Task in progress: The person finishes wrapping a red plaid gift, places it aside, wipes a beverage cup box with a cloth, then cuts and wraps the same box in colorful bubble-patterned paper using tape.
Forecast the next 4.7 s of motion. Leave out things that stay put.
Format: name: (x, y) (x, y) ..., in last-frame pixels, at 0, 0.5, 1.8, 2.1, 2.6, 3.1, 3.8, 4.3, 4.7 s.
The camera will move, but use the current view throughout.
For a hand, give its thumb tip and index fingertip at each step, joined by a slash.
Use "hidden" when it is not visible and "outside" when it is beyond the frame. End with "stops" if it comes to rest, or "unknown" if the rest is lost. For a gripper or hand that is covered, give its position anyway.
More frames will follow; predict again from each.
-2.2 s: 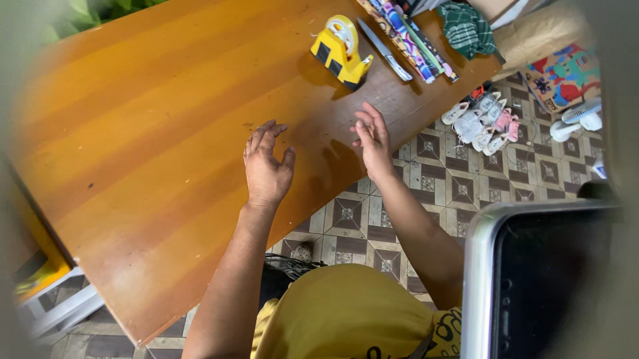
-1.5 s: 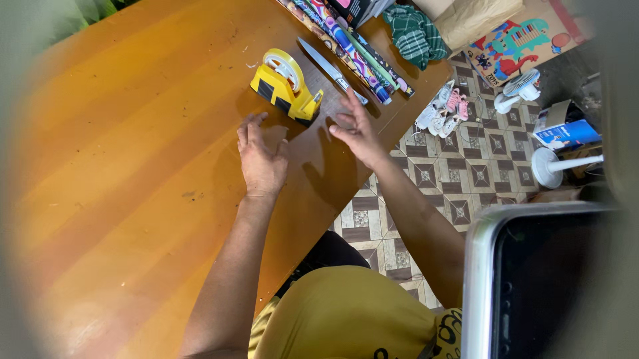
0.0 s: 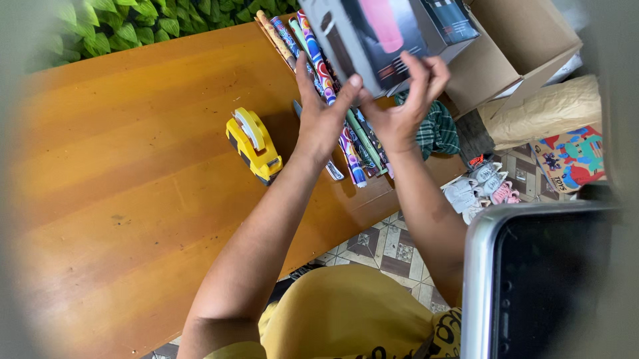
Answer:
black beverage cup box with pink cup picture: (367, 35) (304, 42) (190, 182) (181, 190) (183, 194) (184, 194) (189, 193) (193, 193) (186, 188)
green plaid cloth: (434, 128) (428, 109) (146, 220) (223, 152) (192, 152) (170, 167) (96, 186) (175, 146) (251, 112)
left hand: (354, 86)/(302, 53) (311, 62)/(258, 24) (209, 234)/(108, 220) (202, 239)/(104, 219) (202, 238)/(104, 215) (181, 225)/(109, 210) (188, 238)/(109, 192) (197, 244)/(135, 201) (185, 241)/(115, 203)
right hand: (364, 89)/(403, 57) (406, 121)/(432, 97) (177, 237)/(160, 211) (223, 128)/(218, 112) (201, 158)/(190, 139) (183, 188)/(172, 164) (147, 196)/(132, 173) (201, 160)/(198, 142) (262, 94)/(263, 79)

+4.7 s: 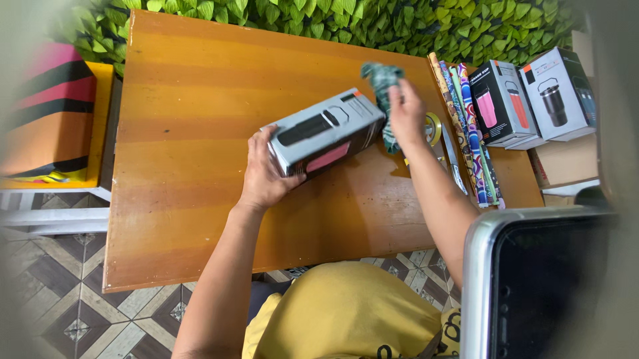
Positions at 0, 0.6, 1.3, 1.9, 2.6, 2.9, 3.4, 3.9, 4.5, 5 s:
black beverage cup box with pink cup picture: (324, 133) (316, 70) (336, 85) (337, 76) (368, 108) (352, 99) (350, 92) (321, 140) (314, 138) (316, 110)
green plaid cloth: (385, 98) (337, 131) (346, 154) (339, 172) (421, 71) (392, 117) (353, 181) (351, 99) (392, 93) (374, 120)
left hand: (302, 175)/(271, 124) (303, 123)/(279, 122) (331, 149)/(288, 95) (337, 140)/(295, 86) (346, 159)/(317, 110) (341, 152)/(310, 108) (341, 145)/(305, 98) (306, 183)/(309, 137) (294, 188)/(308, 141) (312, 169)/(293, 122)
right hand: (393, 89)/(393, 80) (350, 126)/(349, 101) (350, 139)/(353, 121) (373, 122)/(347, 114) (405, 100)/(377, 92) (388, 110)/(362, 106) (378, 122)/(358, 118) (337, 121)/(336, 98) (398, 88)/(391, 82) (393, 119)/(384, 110)

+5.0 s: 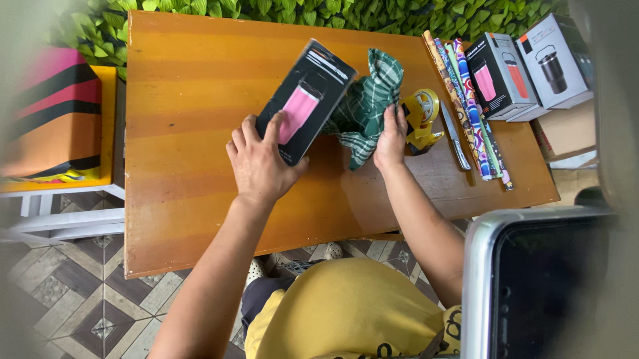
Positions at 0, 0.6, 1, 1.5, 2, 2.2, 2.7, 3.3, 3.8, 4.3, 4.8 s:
black beverage cup box with pink cup picture: (305, 102) (319, 118) (291, 106) (310, 138) (300, 135) (282, 109) (314, 119) (307, 117) (300, 133) (298, 133) (292, 128)
green plaid cloth: (367, 108) (384, 122) (422, 128) (339, 112) (337, 124) (315, 174) (348, 149) (333, 180) (350, 126) (340, 140) (326, 174)
left hand: (304, 163)/(282, 116) (298, 152)/(343, 122) (336, 135)/(314, 73) (330, 106)/(288, 91) (321, 117)/(272, 90) (313, 102)/(257, 62) (344, 116)/(290, 64) (338, 126)/(291, 70) (333, 135)/(290, 85) (327, 129)/(279, 87) (320, 135)/(273, 74)
right hand: (387, 105)/(377, 96) (393, 125)/(396, 118) (440, 127)/(446, 113) (330, 151)/(331, 128) (329, 160)/(327, 140) (335, 159)/(330, 143) (358, 127)/(339, 121) (357, 128)/(349, 120) (344, 142)/(345, 124) (328, 167)/(329, 149) (344, 166)/(337, 154)

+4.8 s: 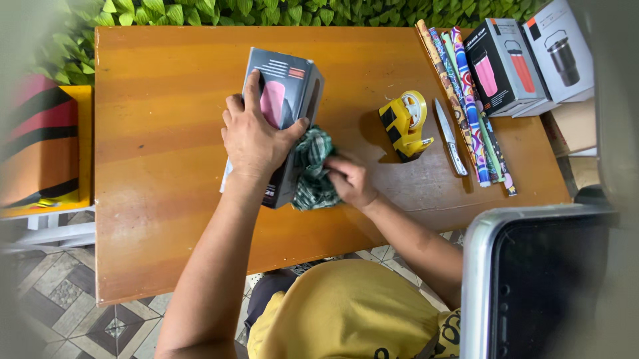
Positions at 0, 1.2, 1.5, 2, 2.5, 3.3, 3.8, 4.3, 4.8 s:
black beverage cup box with pink cup picture: (274, 126) (229, 63) (220, 45) (205, 38) (185, 45) (163, 79) stops
green plaid cloth: (316, 170) (345, 141) (397, 143) (390, 149) (284, 136) (410, 121) (523, 129) (531, 143) (531, 143)
yellow tape dispenser: (404, 126) (404, 126) (404, 126) (397, 83) (261, 59) (221, 78) stops
colorful bubble-patterned wrapping paper: (470, 106) (470, 106) (470, 106) (470, 106) (470, 106) (470, 106) (470, 106) (459, 97) (392, 132)
left hand: (305, 131)/(252, 71) (240, 91)/(276, 64) (286, 99)/(267, 55) (230, 100)/(231, 57) (233, 97)/(218, 58) (389, 129)/(390, 106) (434, 162)/(434, 151) (418, 157)/(419, 146) (394, 152)/(407, 119)
right hand: (335, 160)/(325, 149) (328, 145)/(332, 125) (422, 134)/(435, 136) (390, 122)/(408, 111) (276, 105)/(292, 86) (410, 107)/(409, 100) (518, 124)/(533, 117) (443, 137)/(453, 131) (445, 141)/(447, 133)

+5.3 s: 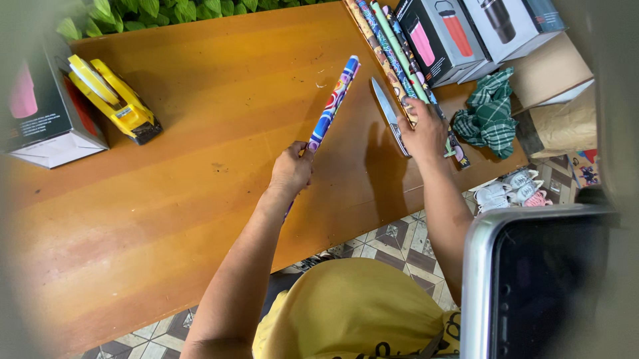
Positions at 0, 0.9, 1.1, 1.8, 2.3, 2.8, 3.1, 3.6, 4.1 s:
kitchen knife with patterned handle: (391, 118) (368, 148) (362, 143) (330, 171) (325, 178) (334, 164) (333, 162) (349, 154) (385, 130)
colorful bubble-patterned wrapping paper: (316, 140) (285, 136) (287, 151) (286, 157) (282, 158) (280, 169) (277, 172) (272, 179) (270, 176)
left hand: (312, 152)/(310, 149) (319, 143)/(319, 140) (303, 161)/(299, 161) (273, 171)/(277, 159) (267, 177)/(270, 163) (267, 187)/(268, 175) (268, 186)/(263, 178) (264, 180)/(255, 176) (265, 183)/(260, 167)
right hand: (397, 121)/(405, 104) (369, 163)/(380, 148) (370, 156)/(378, 137) (346, 174)/(349, 157) (346, 177)/(345, 161) (348, 166)/(350, 151) (348, 164)/(352, 149) (363, 156)/(366, 140) (390, 148)/(400, 125)

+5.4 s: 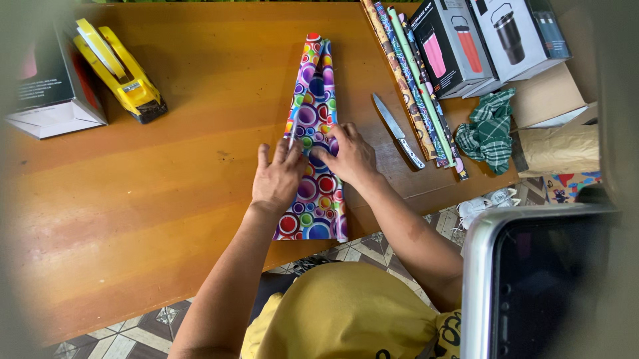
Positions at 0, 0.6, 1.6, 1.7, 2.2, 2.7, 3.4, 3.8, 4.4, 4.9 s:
colorful bubble-patterned wrapping paper: (313, 140) (330, 141) (333, 141) (332, 141) (331, 145) (309, 148) (270, 156) (272, 155) (216, 147) (230, 122)
left hand: (293, 169)/(298, 151) (302, 165)/(299, 147) (383, 156)/(364, 143) (383, 157)/(363, 145) (367, 151)/(356, 158) (218, 152)/(210, 159) (169, 185)/(162, 191) (184, 188)/(169, 159) (289, 172)/(273, 145) (303, 170)/(294, 134)
right hand: (323, 153)/(330, 135) (359, 145)/(362, 123) (368, 133)/(373, 117) (371, 130)/(369, 120) (364, 143)/(368, 116) (389, 123)/(393, 88) (330, 153)/(333, 128) (329, 152)/(336, 127) (318, 148)/(322, 124) (351, 153)/(338, 152)

